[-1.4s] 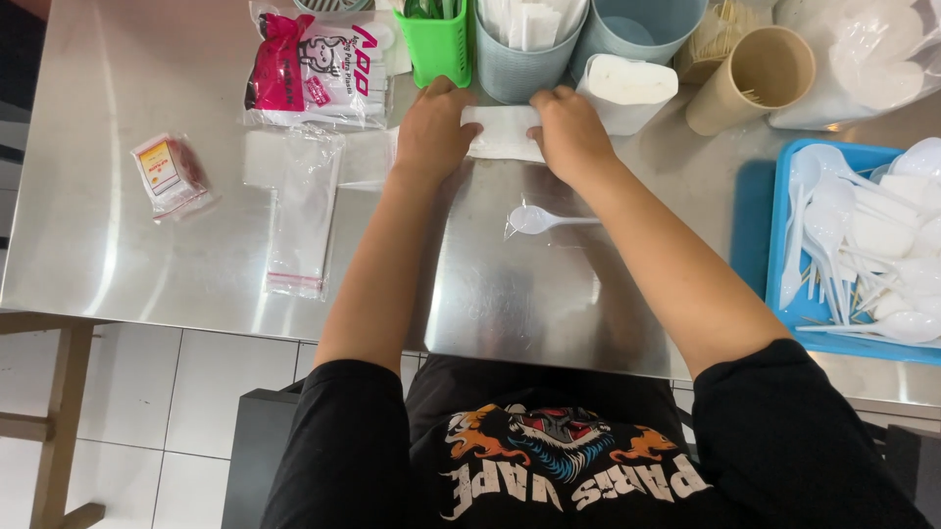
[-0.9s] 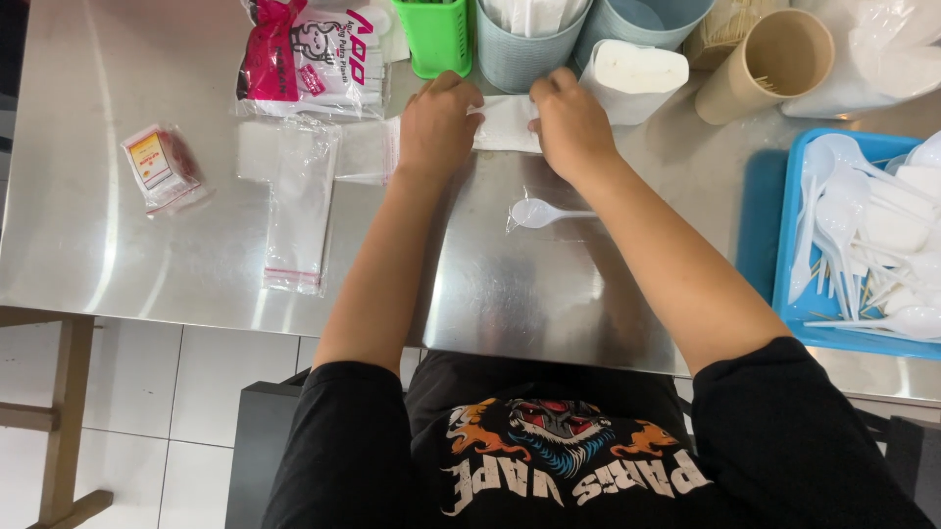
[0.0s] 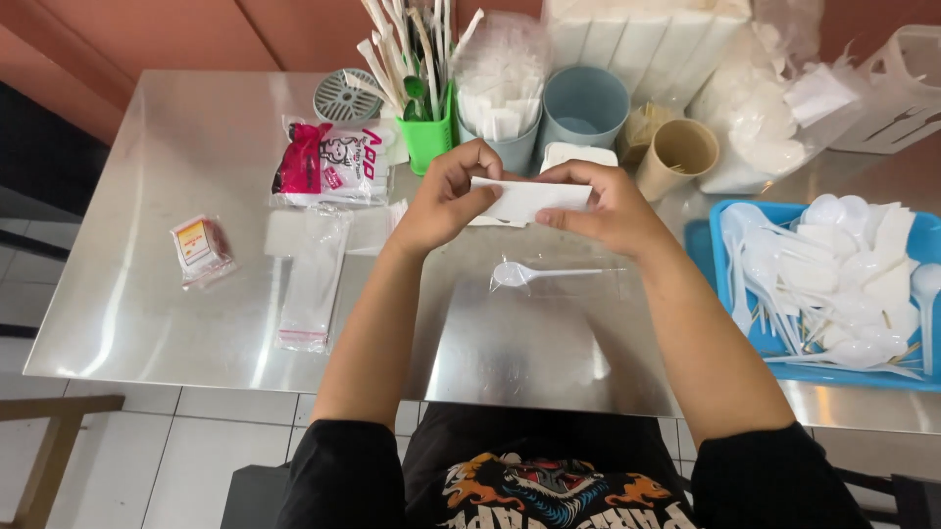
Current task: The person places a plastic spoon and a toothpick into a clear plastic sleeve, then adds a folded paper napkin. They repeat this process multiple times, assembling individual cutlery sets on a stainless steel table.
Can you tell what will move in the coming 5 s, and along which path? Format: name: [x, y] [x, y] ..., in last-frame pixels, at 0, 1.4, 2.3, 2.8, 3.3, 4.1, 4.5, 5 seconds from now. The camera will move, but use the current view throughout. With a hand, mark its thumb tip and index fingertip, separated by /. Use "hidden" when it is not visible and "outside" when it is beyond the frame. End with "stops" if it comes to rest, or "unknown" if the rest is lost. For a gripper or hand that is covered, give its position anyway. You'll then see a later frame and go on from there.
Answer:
white plastic spoon in clear sleeve: [550, 273] [550, 290] [521, 236] [560, 239] [575, 243] [612, 260] [596, 254] [588, 250]
folded white paper napkin: [529, 200] [666, 257] [658, 262] [766, 146] [746, 165] [682, 245] [655, 244] [643, 242]
left hand: [498, 188]/[501, 181] [528, 308]/[521, 290] [532, 299]/[527, 267] [550, 307]/[552, 271] [558, 311]/[560, 275] [563, 332]/[580, 291] [534, 279]/[538, 283] [524, 270]/[527, 276]
right hand: [536, 220]/[537, 186] [683, 271]/[684, 268] [673, 273]/[676, 269] [816, 116]/[816, 116] [792, 137]/[776, 139] [715, 226]/[701, 204] [685, 240]/[689, 231] [679, 238]/[679, 231]

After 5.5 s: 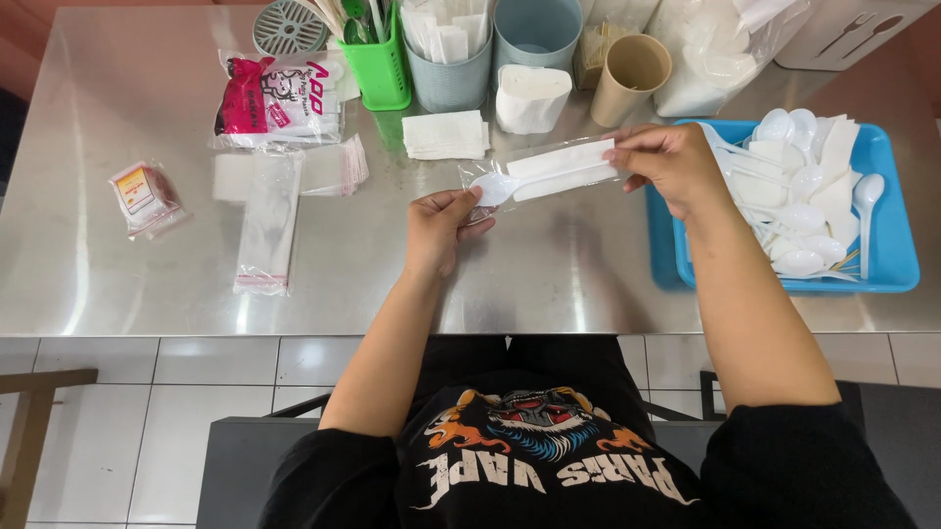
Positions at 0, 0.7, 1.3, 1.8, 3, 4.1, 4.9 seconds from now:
white plastic spoon in clear sleeve: [538, 175] [540, 187] [538, 195] [522, 146] [517, 185] [514, 214] [515, 218]
folded white paper napkin: [562, 169] [554, 182] [543, 195] [526, 140] [517, 181] [514, 206] [515, 213]
left hand: [477, 190]/[480, 195] [480, 192]/[481, 198] [482, 196]/[483, 201] [476, 191]/[484, 195] [512, 210]/[507, 204] [506, 223]/[492, 193] [486, 220]/[476, 200]
right hand: [606, 157]/[611, 148] [596, 183]/[598, 171] [585, 199]/[593, 182] [521, 172]/[538, 140] [513, 215]/[519, 212] [516, 232]/[540, 201] [557, 230]/[555, 215]

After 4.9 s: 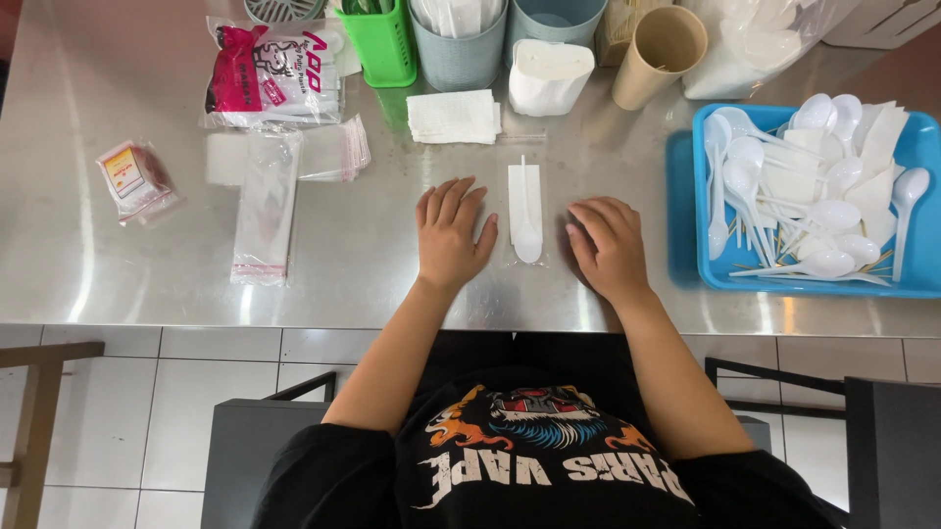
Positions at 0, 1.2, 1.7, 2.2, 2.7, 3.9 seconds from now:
left hand: [494, 215]/[484, 192] [498, 221]/[498, 221] [508, 214]/[512, 214] stops
right hand: [571, 227]/[569, 210] [585, 225]/[587, 226] [652, 257]/[649, 257] [791, 256]/[793, 258] [831, 239]/[828, 240] [899, 258]/[879, 253]

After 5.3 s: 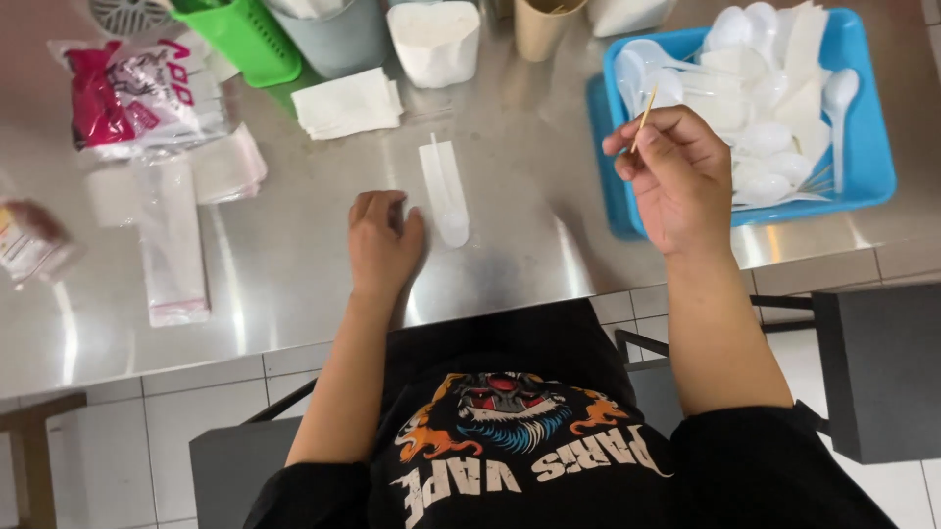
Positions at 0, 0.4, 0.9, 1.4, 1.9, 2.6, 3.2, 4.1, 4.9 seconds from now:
white plastic spoon in clear sleeve: [444, 191] [449, 187] [453, 170] [460, 158] [457, 169] [461, 159] [467, 154] [436, 143] [421, 162]
folded white paper napkin: [443, 184] [449, 183] [453, 170] [457, 165] [455, 174] [458, 164] [464, 160] [436, 143] [418, 158]
wooden toothpick: [643, 122] [558, 168] [558, 174] [530, 137] [483, 161] [470, 162] [475, 154] [451, 138] [417, 179]
left hand: [412, 214]/[400, 200] [449, 226]/[413, 197] [460, 227]/[427, 204] [442, 217]/[420, 203] [426, 220]/[409, 214] [434, 224]/[418, 209] [437, 220]/[420, 206] [427, 199]/[407, 189] [425, 197]/[422, 196]
right hand: [640, 131]/[633, 133] [550, 184]/[552, 175] [547, 190]/[554, 172] [525, 143]/[524, 141] [495, 155]/[487, 155] [500, 162]/[486, 123] [511, 136]/[494, 132] [450, 212]/[449, 186] [449, 192]/[445, 178]

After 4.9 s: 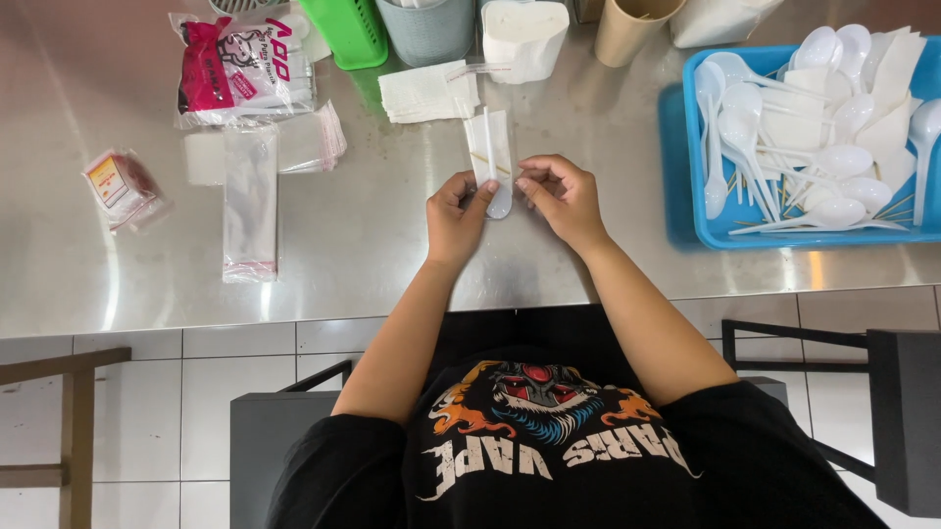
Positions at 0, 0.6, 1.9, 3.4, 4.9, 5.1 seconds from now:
white plastic spoon in clear sleeve: [491, 151] [501, 161] [511, 132] [550, 145] [522, 80] [492, 88]
folded white paper napkin: [490, 147] [497, 148] [511, 132] [554, 136] [523, 69] [489, 78]
left hand: [496, 183]/[492, 182] [489, 171]/[491, 165] [489, 165]/[491, 158] [457, 166]/[480, 136] [510, 152]/[521, 152] [505, 151]/[513, 142]
right hand: [521, 180]/[518, 166] [522, 172]/[518, 162] [565, 110]/[574, 31] [525, 188]/[530, 143] [575, 61]/[581, 11] [530, 113]/[539, 67]

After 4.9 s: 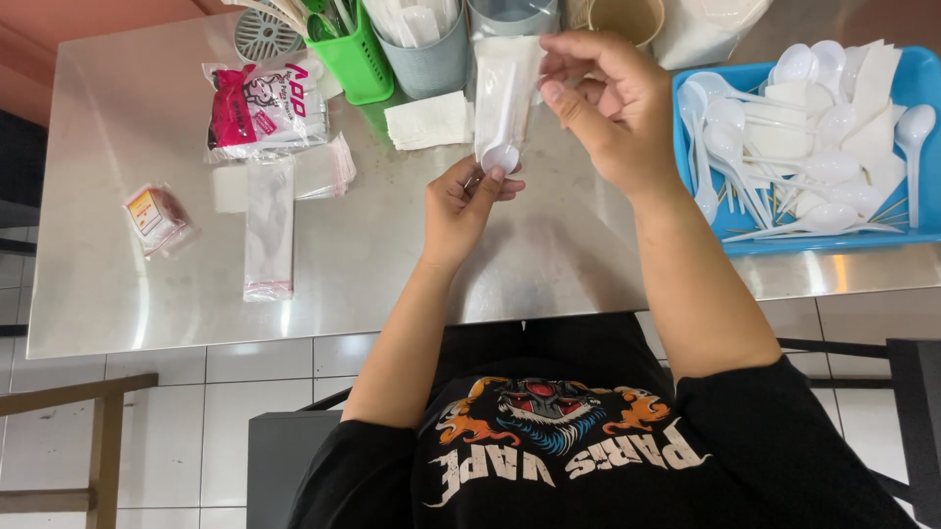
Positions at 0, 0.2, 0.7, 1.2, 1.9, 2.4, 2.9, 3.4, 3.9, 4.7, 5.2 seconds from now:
white plastic spoon in clear sleeve: [504, 106] [483, 115] [472, 148] [476, 132] outside outside outside outside hidden hidden hidden
folded white paper napkin: [504, 96] [480, 106] [470, 148] [474, 127] outside outside outside outside hidden hidden hidden
left hand: [500, 170]/[511, 170] [496, 169]/[504, 162] [485, 178]/[478, 173] [487, 150]/[477, 146] [437, 40]/[414, 11] [403, 14]/[398, 15] [415, 24]/[405, 39] [414, 24]/[410, 40] [391, 66]/[384, 48] [459, 258]/[454, 266] [457, 261]/[453, 268]
right hand: [546, 86]/[547, 45] [514, 134]/[519, 93] [496, 164]/[497, 138] [479, 140]/[480, 112] outside outside [438, 9]/outside [433, 1]/outside [518, 39]/outside [545, 243]/[557, 249] [547, 246]/[557, 251]

